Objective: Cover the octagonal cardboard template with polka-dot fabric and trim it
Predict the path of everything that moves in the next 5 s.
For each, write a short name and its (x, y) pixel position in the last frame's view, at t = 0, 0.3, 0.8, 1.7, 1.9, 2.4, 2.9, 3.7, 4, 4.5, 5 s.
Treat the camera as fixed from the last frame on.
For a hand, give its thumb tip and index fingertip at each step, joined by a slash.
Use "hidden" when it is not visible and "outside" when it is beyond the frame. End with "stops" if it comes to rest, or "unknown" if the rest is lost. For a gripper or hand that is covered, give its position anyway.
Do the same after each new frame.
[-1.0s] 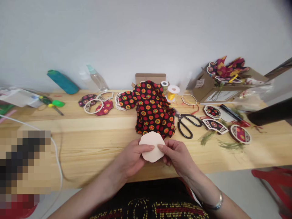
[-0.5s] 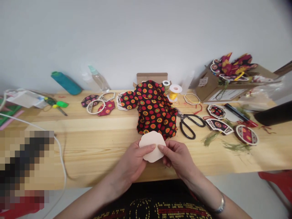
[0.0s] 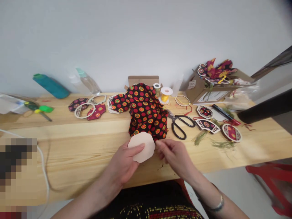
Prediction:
octagonal cardboard template: (141, 147) (138, 147) (134, 149) (134, 148) (134, 147) (135, 148) (135, 149) (133, 146) (134, 146) (133, 145) (135, 147)
black scissors: (179, 123) (178, 123) (186, 123) (181, 156) (176, 155) (168, 149) (169, 150) (170, 149) (171, 151) (181, 160) (182, 126)
left hand: (148, 144)/(147, 137) (144, 143)/(144, 135) (138, 148)/(139, 137) (139, 146)/(140, 137) (140, 146)/(141, 137) (140, 145)/(140, 136) (140, 147)/(140, 137) (139, 143)/(139, 134) (137, 144)/(138, 132) (138, 142)/(136, 129) (141, 145)/(140, 136)
right hand: (158, 139)/(159, 150) (188, 127)/(185, 123) (198, 126)/(195, 124) (179, 158)/(170, 165) (175, 151)/(169, 167) (166, 143)/(166, 165) (168, 145)/(164, 162) (169, 149)/(162, 160) (170, 149)/(161, 159) (172, 166)/(182, 163) (178, 130)/(180, 127)

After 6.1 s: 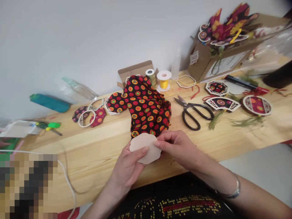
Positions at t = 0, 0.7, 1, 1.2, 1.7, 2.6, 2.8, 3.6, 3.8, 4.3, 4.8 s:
black polka-dot fabric: (147, 107) (148, 108) (148, 108) (147, 108) (147, 107) (144, 109) (142, 110) (141, 111) (141, 110) (145, 109) (147, 109)
left hand: (148, 146)/(147, 136) (149, 148)/(148, 139) (150, 148)/(149, 139) (150, 148)/(148, 138) (150, 147)/(148, 137) (153, 147)/(152, 137) (154, 148)/(153, 137) (154, 149)/(154, 136) (154, 149)/(154, 137) (150, 147)/(149, 136) (146, 146)/(144, 135)
right hand: (153, 143)/(156, 150) (152, 142)/(155, 147) (154, 141)/(158, 144) (156, 135)/(159, 143) (157, 133)/(162, 142) (155, 140)/(159, 146) (154, 143)/(161, 149) (154, 143)/(162, 147) (154, 142)/(162, 147) (167, 127)/(167, 132) (193, 117)/(194, 109)

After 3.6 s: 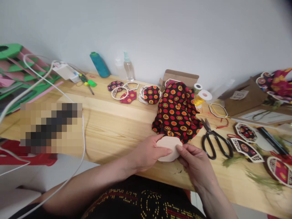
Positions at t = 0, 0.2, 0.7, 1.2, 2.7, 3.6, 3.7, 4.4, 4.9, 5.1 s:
octagonal cardboard template: (169, 148) (169, 149) (166, 145) (164, 144) (162, 134) (164, 141) (164, 141) stops
black scissors: (213, 138) (213, 138) (213, 138) (212, 137) (218, 144) (222, 145) stops
left hand: (173, 151)/(177, 140) (174, 151)/(177, 140) (173, 147)/(171, 137) (168, 144)/(167, 134) (167, 134)/(166, 122) (170, 142)/(172, 130) (170, 143)/(172, 129) (169, 142)/(170, 131) (170, 145)/(170, 133) (169, 145)/(170, 133)
right hand: (177, 146)/(178, 153) (177, 145)/(179, 153) (192, 139)/(188, 143) (213, 144)/(216, 137) (209, 143)/(206, 138) (173, 140)/(178, 148) (173, 140)/(179, 149) (173, 143)/(180, 150) stops

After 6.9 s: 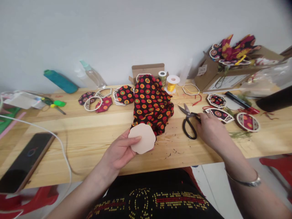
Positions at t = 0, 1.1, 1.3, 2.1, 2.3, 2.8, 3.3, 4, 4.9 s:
octagonal cardboard template: (142, 138) (143, 140) (143, 141) (144, 143) stops
black scissors: (192, 120) (200, 122) (196, 143) (179, 145) (179, 144) (179, 144) (179, 144) stops
left hand: (143, 138)/(142, 123) (145, 139)/(144, 128) (145, 139)/(144, 129) (146, 142)/(146, 132) stops
right hand: (200, 122)/(198, 119) (198, 124)/(190, 120) (194, 150)/(181, 144) (177, 146)/(174, 153) (177, 146)/(174, 156) (179, 147)/(173, 155) (177, 148)/(174, 155) (177, 152)/(175, 155) (172, 152)/(174, 156)

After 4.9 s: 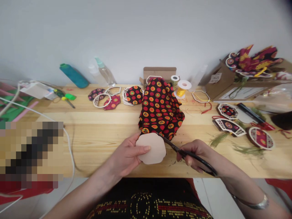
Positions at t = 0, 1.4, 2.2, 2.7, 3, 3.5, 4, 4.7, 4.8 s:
octagonal cardboard template: (151, 148) (152, 153) (150, 155) (153, 153) (153, 153) (153, 155) stops
black scissors: (189, 156) (192, 155) (192, 151) (193, 147) (195, 145) (193, 146) (192, 146) stops
left hand: (153, 147)/(153, 136) (155, 153)/(158, 141) (153, 155)/(157, 143) (156, 153)/(159, 143) (157, 154)/(160, 142) (156, 155)/(159, 143) (156, 156)/(160, 144) stops
right hand: (181, 161)/(181, 164) (186, 162)/(187, 165) (188, 162)/(188, 162) (188, 161)/(190, 158) (193, 163)/(191, 156) (187, 163)/(190, 158) (186, 161)/(191, 157) (191, 166)/(188, 157) (190, 166)/(188, 157)

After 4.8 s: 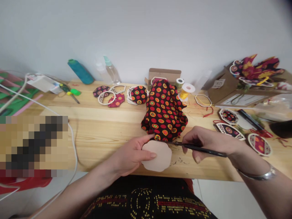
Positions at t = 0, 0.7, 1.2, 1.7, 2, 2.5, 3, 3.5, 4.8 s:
octagonal cardboard template: (156, 156) (156, 156) (157, 157) (157, 157) (157, 160) (157, 159) (158, 160) (157, 159) (158, 165)
black scissors: (193, 147) (190, 147) (190, 148) (191, 148) (189, 149) (189, 149) (189, 149) (191, 149) (188, 150)
left hand: (161, 156)/(164, 143) (160, 157)/(162, 138) (160, 158)/(163, 141) (159, 158)/(165, 139) (159, 160)/(165, 140) (160, 161)/(166, 140) (160, 161)/(166, 141) (159, 161)/(166, 145) (158, 167)/(168, 152)
right hand: (193, 165)/(190, 157) (184, 161)/(193, 157) (190, 166)/(190, 158) (193, 165)/(192, 159) (190, 166)/(189, 159) (184, 163)/(190, 159) (186, 165)/(195, 159) (197, 169)/(192, 159) (187, 167)/(196, 157)

